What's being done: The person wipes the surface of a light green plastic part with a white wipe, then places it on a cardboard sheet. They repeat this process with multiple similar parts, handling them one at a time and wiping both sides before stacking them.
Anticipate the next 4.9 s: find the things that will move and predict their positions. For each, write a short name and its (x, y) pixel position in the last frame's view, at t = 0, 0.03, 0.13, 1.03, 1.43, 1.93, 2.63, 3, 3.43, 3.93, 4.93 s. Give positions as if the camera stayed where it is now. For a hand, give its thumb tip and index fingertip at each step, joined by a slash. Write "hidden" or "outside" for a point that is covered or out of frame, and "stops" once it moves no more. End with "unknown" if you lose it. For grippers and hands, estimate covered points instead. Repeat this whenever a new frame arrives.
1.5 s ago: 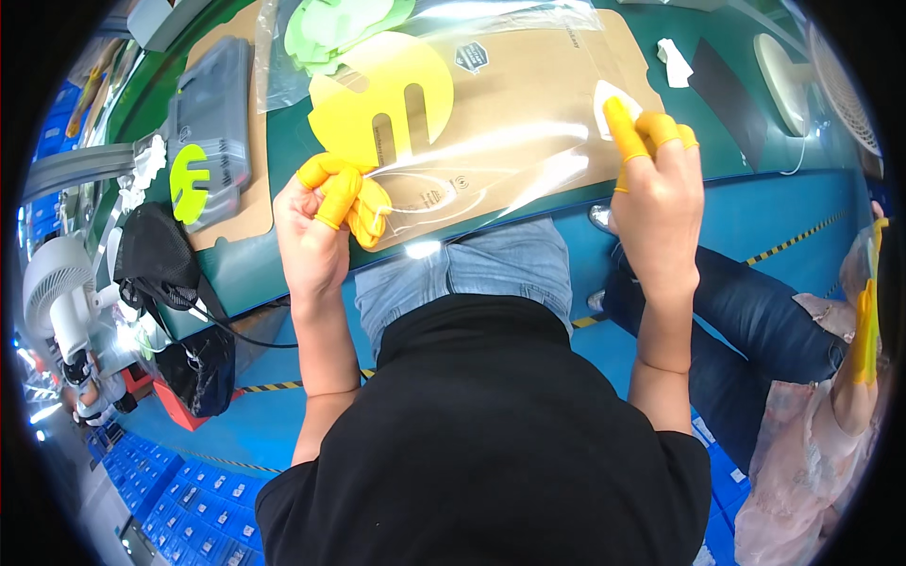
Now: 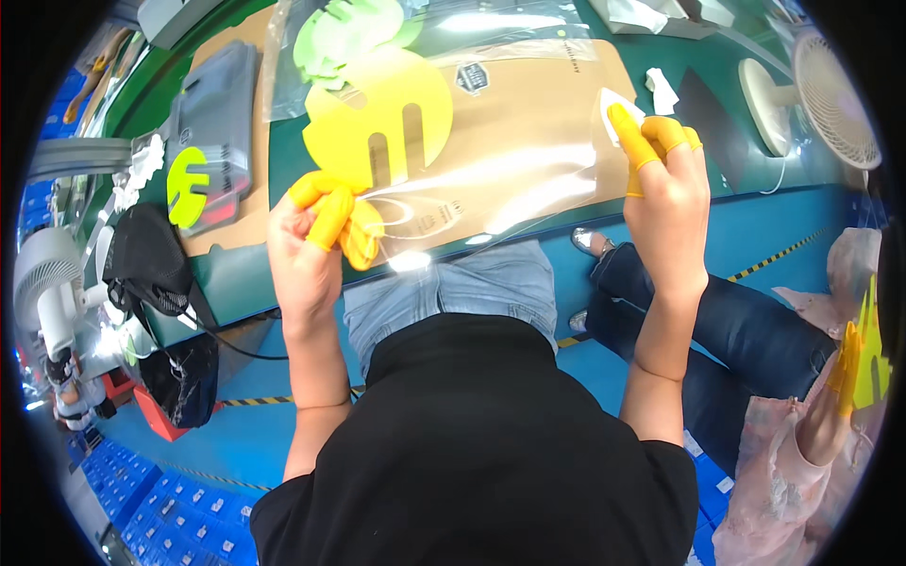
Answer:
clear plastic case with yellow-green logo: (456, 139) (457, 138) (465, 135) (458, 137) (472, 138) (481, 145) (468, 150) (465, 154) (477, 157) (474, 164) (455, 159)
white wipe: (617, 113) (623, 110) (655, 102) (604, 116) (592, 136) (645, 140) (683, 153) (655, 137) (593, 168) (597, 164) (669, 138)
left hand: (342, 194)/(354, 179) (339, 195)/(352, 181) (336, 198)/(352, 184) (318, 214)/(327, 194) (332, 215)/(340, 197) (338, 221)/(348, 201) (326, 223)/(335, 208) (321, 233)/(329, 212) (329, 243)/(332, 214) (332, 244)/(339, 218) (315, 236)/(322, 211)
right hand: (639, 169)/(623, 129) (648, 166)/(633, 124) (668, 151)/(665, 119) (619, 150)/(608, 130) (622, 178)/(598, 148) (668, 181)/(650, 144) (688, 192)/(682, 159) (671, 172)/(656, 147) (666, 172)/(610, 160) (638, 189)/(587, 158) (671, 175)/(665, 146)

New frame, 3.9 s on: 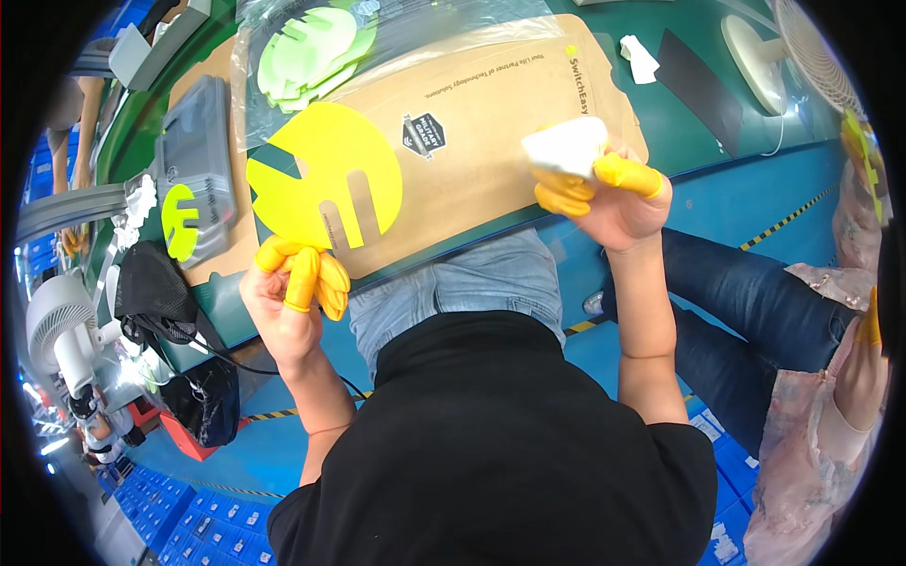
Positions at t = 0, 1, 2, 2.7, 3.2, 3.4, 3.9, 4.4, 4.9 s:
clear plastic case with yellow-green logo: (433, 167) (423, 162) (417, 161) (410, 162) (430, 155) (430, 155) (429, 156) (427, 159) (418, 155)
white wipe: (566, 146) (646, 107) (511, 169) (572, 101) (615, 104) (557, 128) (511, 140) (502, 148) (627, 94)
left hand: (311, 264)/(316, 237) (296, 258)/(301, 233) (287, 260)/(289, 232) (296, 253)/(301, 233) (307, 234)/(314, 215) (319, 221)/(325, 208) (330, 220)/(336, 205) (324, 221)/(327, 206) (306, 236)/(312, 219)
right hand: (615, 166)/(554, 141) (654, 146)/(643, 116) (574, 198)/(531, 170) (606, 131)/(590, 102) (629, 140)/(628, 114) (587, 155)/(568, 130) (542, 173)/(523, 154) (546, 176)/(539, 165) (639, 118)/(631, 100)

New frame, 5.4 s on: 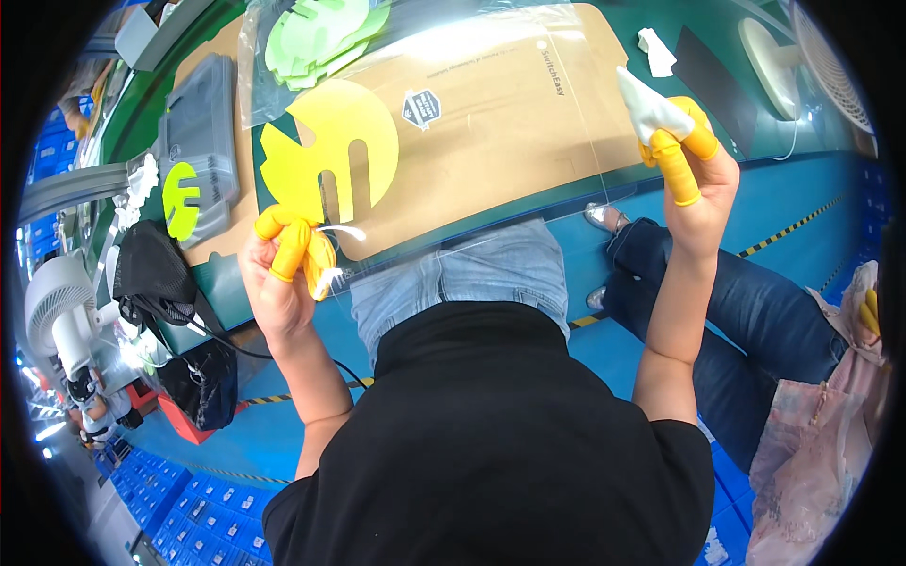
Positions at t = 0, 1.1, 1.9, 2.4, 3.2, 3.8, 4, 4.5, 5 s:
clear plastic case with yellow-green logo: (436, 153) (439, 160) (436, 123) (427, 119) (426, 131) (408, 137) (377, 147) (372, 162) (396, 168)
white wipe: (651, 108) (626, 93) (597, 84) (639, 70) (535, 63) (427, 109) (513, 65) (593, 74) (498, 73)
left hand: (295, 227)/(304, 210) (252, 208)/(292, 176) (286, 215)/(302, 178) (283, 211)/(297, 180) (292, 229)/(303, 193) (294, 254)/(299, 215) (272, 265)/(273, 230) (263, 274)/(265, 239) (297, 248)/(309, 218)
right hand: (652, 149)/(656, 118) (647, 125)/(654, 92) (625, 76)/(604, 76) (676, 81)/(656, 60) (567, 104)/(562, 67) (465, 156)/(469, 147) (548, 99)/(542, 86) (624, 111)/(598, 58) (532, 108)/(526, 83)

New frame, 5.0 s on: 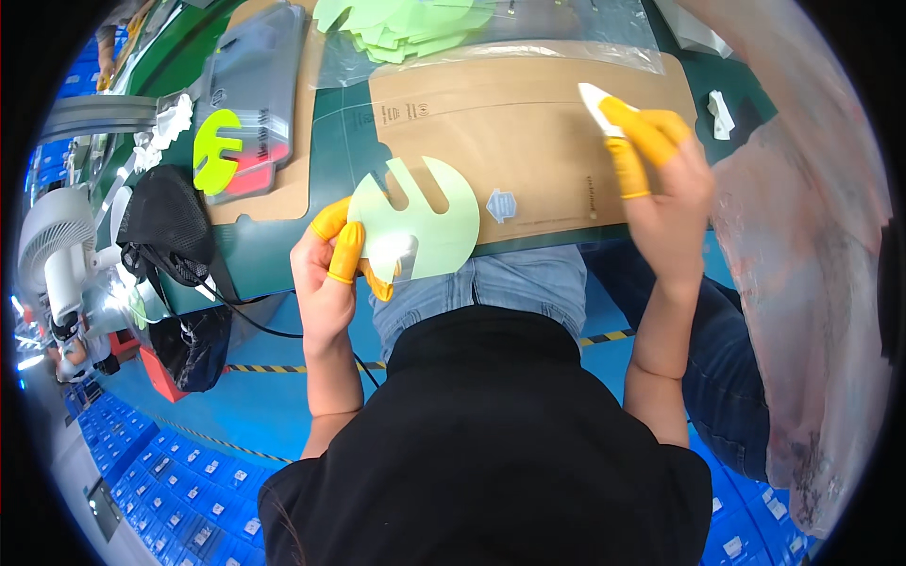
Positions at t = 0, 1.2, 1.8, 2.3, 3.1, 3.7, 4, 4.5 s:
clear plastic case with yellow-green logo: (474, 170) (479, 164) (485, 153) (488, 144) (503, 115) outside outside outside
white wipe: (599, 108) (582, 109) (710, 125) (738, 173) (697, 134) (700, 133) (697, 144) (643, 115)
left hand: (353, 229)/(368, 200) (369, 222)/(383, 198) (333, 238)/(346, 198) (325, 223)/(336, 184) (357, 175)/(367, 136) outside (322, 4)/(329, 6) (325, 1)/outside
right hand: (621, 149)/(623, 125) (602, 146)/(591, 122) (724, 154)/(718, 125) (756, 211)/(749, 161) (718, 164)/(703, 126) (719, 160)/(707, 126) (712, 169)/(700, 137) (667, 131)/(645, 107)

